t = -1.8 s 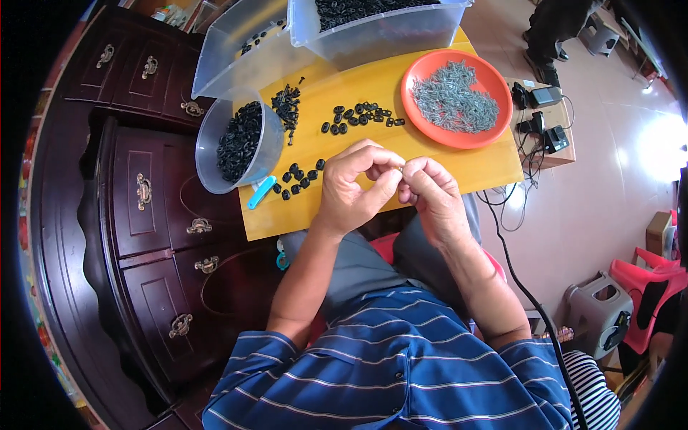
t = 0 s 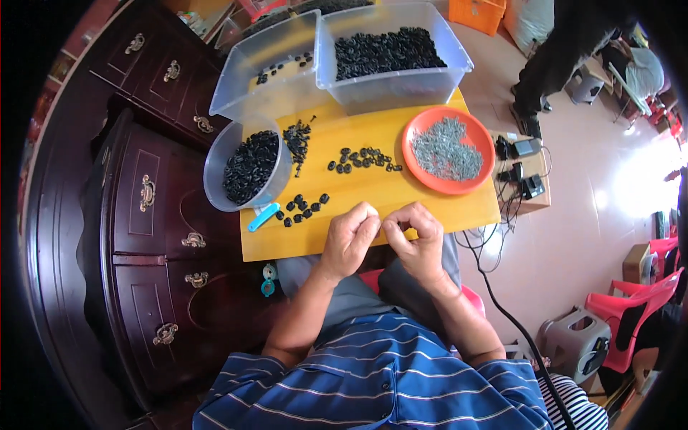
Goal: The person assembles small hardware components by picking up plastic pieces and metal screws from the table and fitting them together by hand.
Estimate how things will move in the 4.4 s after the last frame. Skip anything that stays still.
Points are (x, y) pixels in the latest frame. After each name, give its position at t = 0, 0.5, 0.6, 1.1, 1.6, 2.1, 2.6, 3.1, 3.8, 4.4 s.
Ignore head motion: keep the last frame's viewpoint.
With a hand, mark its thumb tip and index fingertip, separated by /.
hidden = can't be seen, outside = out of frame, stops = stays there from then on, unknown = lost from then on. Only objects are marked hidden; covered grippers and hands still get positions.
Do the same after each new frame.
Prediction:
small black plastic insert: hidden hidden (457, 173) (385, 205) (384, 212) (383, 212) (385, 212) (386, 210) (404, 197) (398, 201)
left hand: (375, 219)/(374, 228) (373, 233)/(376, 235) (369, 231)/(373, 233) (369, 215)/(370, 215) (373, 210)/(373, 213) (372, 210)/(373, 213) (375, 212)/(376, 212) (376, 211)/(377, 213) (357, 179)/(349, 161) (359, 182)/(356, 176)
right hand: (388, 222)/(393, 222) (454, 169)/(457, 169) (455, 171)/(456, 169) (389, 205)/(387, 197) (387, 214)/(386, 202) (386, 215)/(387, 204) (387, 215)/(389, 204) (388, 215)/(388, 204) (407, 200)/(408, 189) (405, 203)/(405, 193)

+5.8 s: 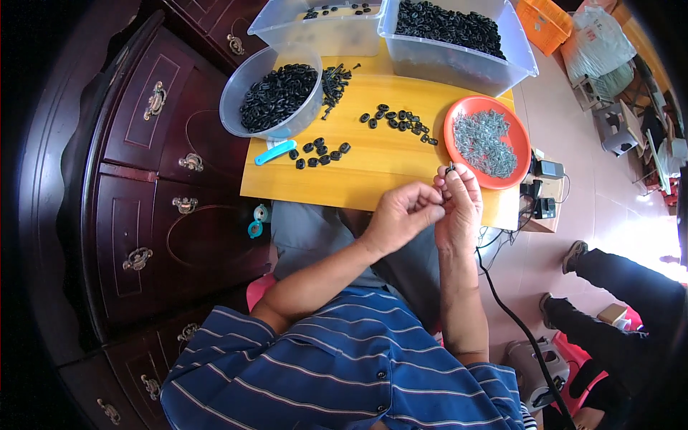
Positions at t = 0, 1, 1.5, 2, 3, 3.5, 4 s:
small black plastic insert: (450, 170) (443, 169) (412, 184) (408, 188) (409, 185) (412, 184) hidden
black oval plastic shell: hidden hidden (391, 178) (395, 184) (407, 185) (410, 184) hidden
left hand: (439, 212)/(439, 204) (399, 245)/(408, 238) (392, 188)/(394, 171) (396, 194)/(399, 175) (410, 193)/(416, 163) (409, 193)/(415, 172) (399, 200)/(400, 180)
right hand: (452, 174)/(455, 166) (447, 173)/(448, 165) (417, 185)/(418, 176) (410, 189)/(410, 179) (416, 184)/(409, 185) (424, 181)/(415, 184) (402, 187)/(397, 186)

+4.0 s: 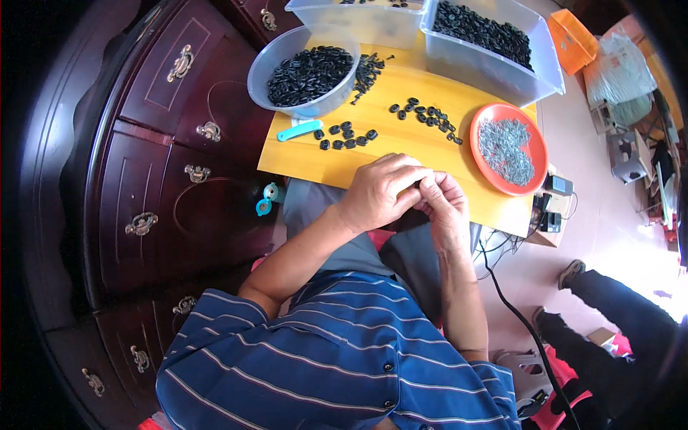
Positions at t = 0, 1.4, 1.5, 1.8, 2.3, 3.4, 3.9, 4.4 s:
bunch of assembled black plastic pieces: (344, 137) (388, 163) (391, 170) (399, 176) (414, 187) outside stops
left hand: (423, 191)/(427, 173) (384, 195)/(389, 160) (384, 203)/(389, 169) (385, 243)/(391, 221) (349, 172)/(351, 167) (363, 177)/(365, 172) (448, 158)/(457, 136) (452, 153)/(450, 146)
right hand: (426, 180)/(421, 178) (396, 182)/(371, 182) (397, 183)/(372, 181) (386, 195)/(367, 194) (410, 160)/(396, 160) (399, 125)/(392, 122) (446, 179)/(437, 177) (436, 185)/(431, 181)

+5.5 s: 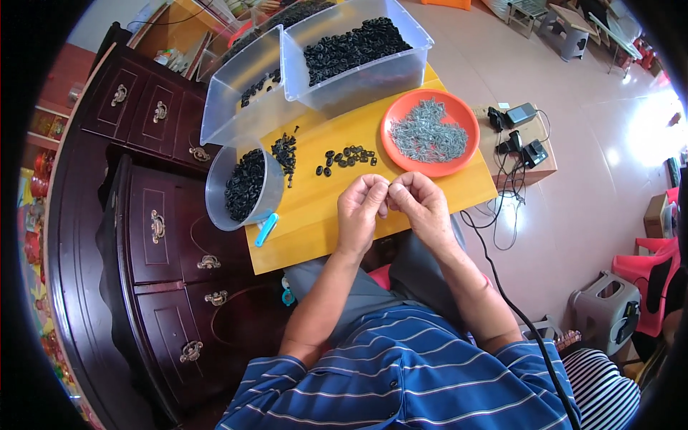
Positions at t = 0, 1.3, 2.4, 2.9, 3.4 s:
left hand: (383, 184)/(386, 185) (427, 151)/(420, 149) (379, 196)/(381, 196) (376, 196)/(377, 203) (395, 220)/(395, 229)
right hand: (394, 188)/(394, 191) (391, 195)/(391, 194) (389, 196)/(387, 200) (387, 202)/(390, 205) (428, 163)/(431, 162)

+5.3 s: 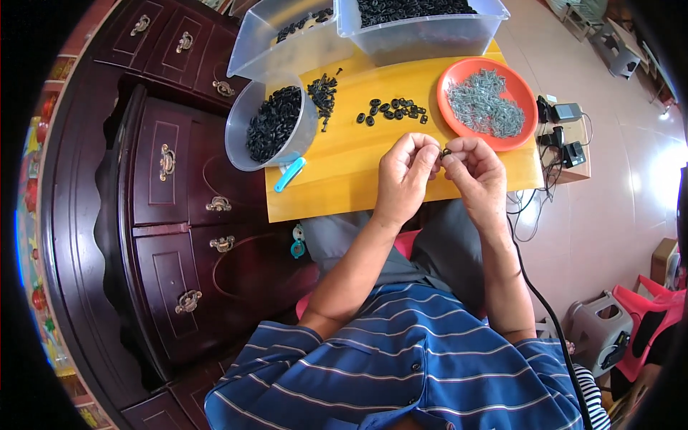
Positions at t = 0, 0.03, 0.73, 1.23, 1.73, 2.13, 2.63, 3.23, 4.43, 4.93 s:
small black plastic insert: (445, 154) (445, 154) (449, 155) (450, 153) (469, 143) (465, 144) (457, 149) (448, 152) (440, 160) (439, 160)
black oval plastic shell: (388, 115) (388, 115) (388, 115) (388, 115) (388, 120) (388, 124) (388, 129) (413, 151) (423, 156) (426, 155)
left hand: (433, 146)/(437, 152) (434, 146)/(437, 152) (437, 149)/(438, 155) (434, 144)/(437, 144) (409, 134)/(408, 113) (393, 134)/(392, 116) (391, 132)/(391, 127) (411, 153)/(414, 142) (425, 165)/(422, 144) (428, 166)/(428, 144)
right hand: (448, 159)/(450, 148) (448, 159)/(450, 148) (449, 159)/(450, 151) (450, 158)/(451, 151) (468, 150)/(470, 139) (465, 149)/(467, 139) (457, 154)/(459, 143) (451, 157)/(452, 147) (444, 165)/(442, 152) (441, 165)/(440, 154)

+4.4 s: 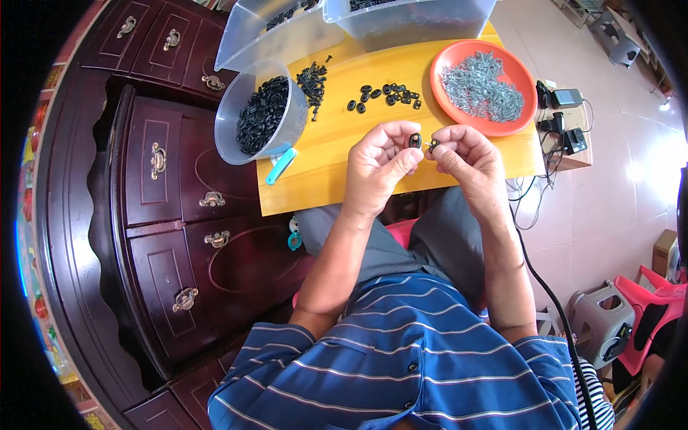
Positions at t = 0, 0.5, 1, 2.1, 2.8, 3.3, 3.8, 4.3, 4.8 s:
small black plastic insert: (434, 145) (433, 145) (430, 147) (431, 150) (426, 151) (347, 146) (325, 135) stops
black oval plastic shell: (415, 141) (419, 140) (423, 146) (430, 150) (425, 151) (347, 146) (325, 135) stops
left hand: (418, 151)/(415, 129) (422, 152)/(421, 129) (426, 156)/(427, 135) (435, 158)/(433, 133) (429, 158)/(431, 137) (359, 157)/(351, 137) (414, 131)/(409, 103) (415, 170)/(407, 151) (402, 199)/(402, 188)
right hand: (438, 150)/(437, 136) (436, 151)/(435, 139) (436, 152)/(434, 142) (444, 142)/(437, 147) (439, 145)/(431, 153) (430, 158)/(435, 162) (430, 161)/(434, 161) (434, 158)/(438, 159) (462, 129)/(471, 112)

